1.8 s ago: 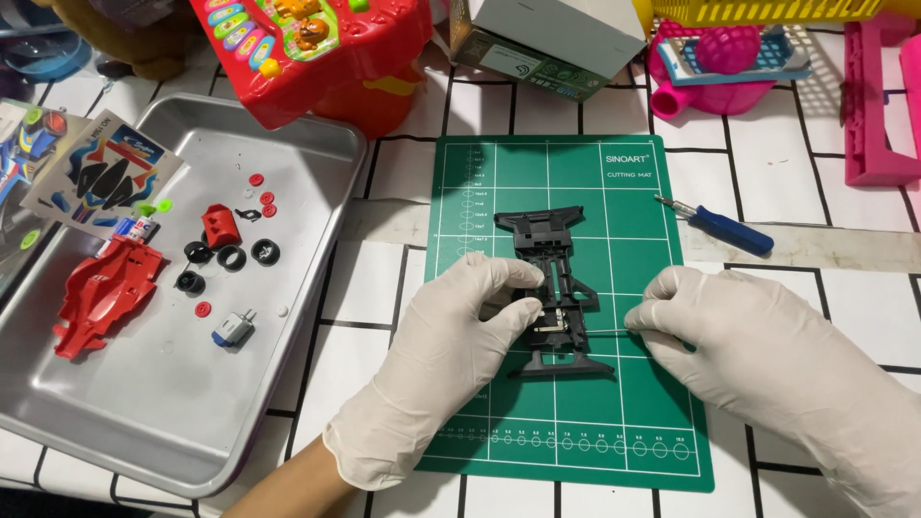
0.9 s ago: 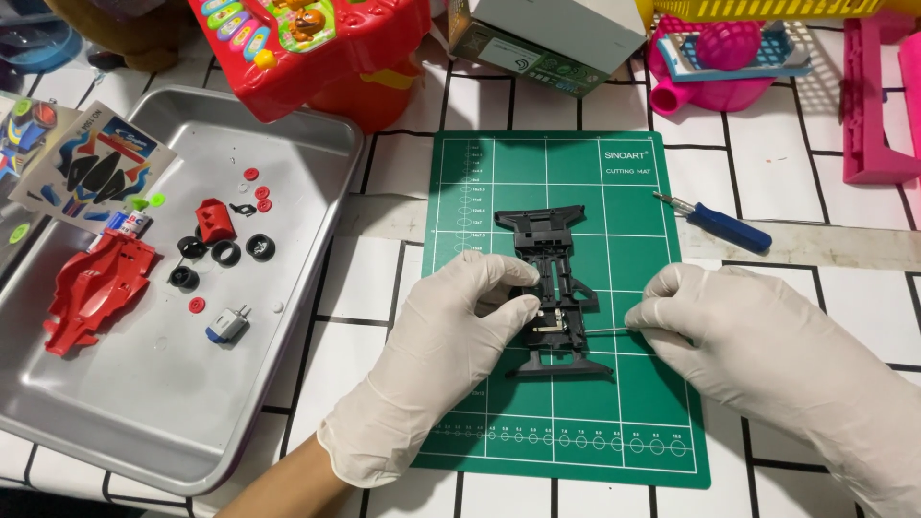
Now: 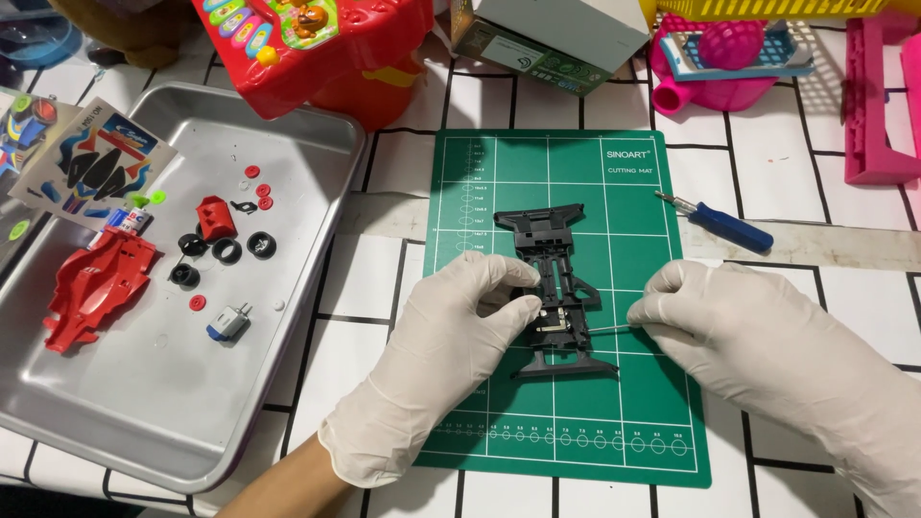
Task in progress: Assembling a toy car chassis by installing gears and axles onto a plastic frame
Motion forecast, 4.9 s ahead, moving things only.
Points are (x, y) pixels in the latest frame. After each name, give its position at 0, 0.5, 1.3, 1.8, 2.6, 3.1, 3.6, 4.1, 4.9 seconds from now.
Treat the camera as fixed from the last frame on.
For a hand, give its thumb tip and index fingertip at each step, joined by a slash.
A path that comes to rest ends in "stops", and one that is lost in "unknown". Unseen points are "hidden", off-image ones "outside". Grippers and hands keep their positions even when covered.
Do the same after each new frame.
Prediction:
left hand: (533, 306)/(533, 282) (462, 304)/(479, 294) (541, 385)/(563, 308) (541, 388)/(552, 325) (545, 388)/(569, 316) (553, 405)/(563, 308) (154, 197)/(148, 183) (153, 205)/(157, 201) (535, 326)/(555, 335)

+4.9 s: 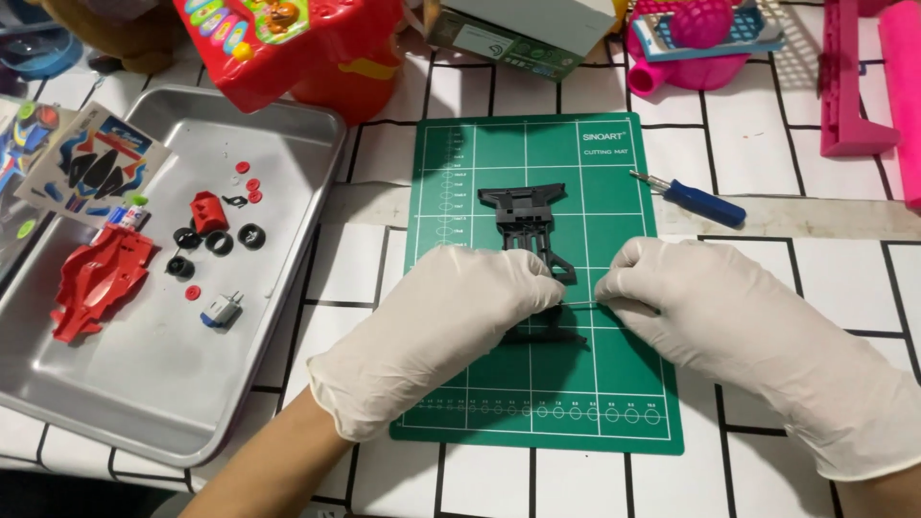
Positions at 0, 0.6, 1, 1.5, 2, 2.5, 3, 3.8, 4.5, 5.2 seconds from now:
black plastic car chassis: (528, 255) (528, 255) (527, 259) (528, 248) (526, 245) (524, 239) (522, 238) (512, 238) (513, 240) (512, 221)
metal axle with black wheel: (583, 304) (586, 304) (586, 306) (584, 305) (579, 300) (567, 291) (557, 291) (550, 286) (544, 282) (539, 288)
small green gear: hidden hidden (547, 301) (543, 299) (538, 295) hidden hidden hidden (524, 281) (515, 285)
left hand: (510, 304)/(527, 312) (528, 289)/(532, 309) (530, 371)/(550, 285) (532, 358)/(550, 293) (529, 353)/(544, 292) (530, 346)/(546, 285) (526, 346)/(542, 297) (516, 343)/(532, 293) (495, 262)/(470, 220) (515, 270)/(488, 225)
right hand: (615, 307)/(601, 302) (614, 308)/(603, 305) (614, 306)/(603, 302) (616, 306)/(601, 301) (616, 301)/(601, 293) (585, 288)/(580, 293) (584, 287)/(565, 288) (568, 287)/(551, 282) (560, 282)/(552, 275) (560, 291)/(546, 278)

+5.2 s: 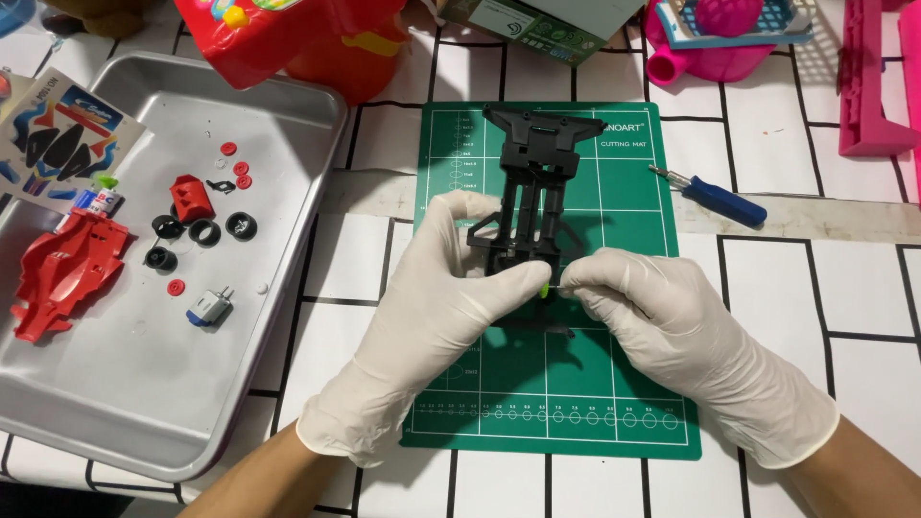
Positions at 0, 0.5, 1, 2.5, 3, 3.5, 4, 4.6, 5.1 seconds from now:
black plastic car chassis: (532, 216) (538, 218) (537, 229) (501, 193) (506, 198) (508, 201) (516, 206) (523, 205) (524, 207)
metal axle with black wheel: (558, 288) (563, 291) (562, 301) (583, 257) (571, 263) (569, 265) (565, 272) stops
small green gear: (544, 289) (550, 287) hidden (529, 255) (531, 260) (533, 261) (539, 267) (545, 273) (544, 279)
left hand: (540, 271)/(507, 220) (549, 293)/(533, 227) (557, 301)/(538, 237) (532, 262)/(508, 183) (537, 268)/(515, 196) (538, 267)/(519, 196) (538, 273)/(522, 201) (501, 221)/(520, 206) (507, 232)/(525, 202)
right hand: (580, 291)/(566, 278) (585, 292)/(579, 281) (584, 298)/(575, 289) (616, 275)/(617, 226) (597, 284)/(602, 240) (592, 286)/(596, 243) (587, 298)/(594, 260) stops

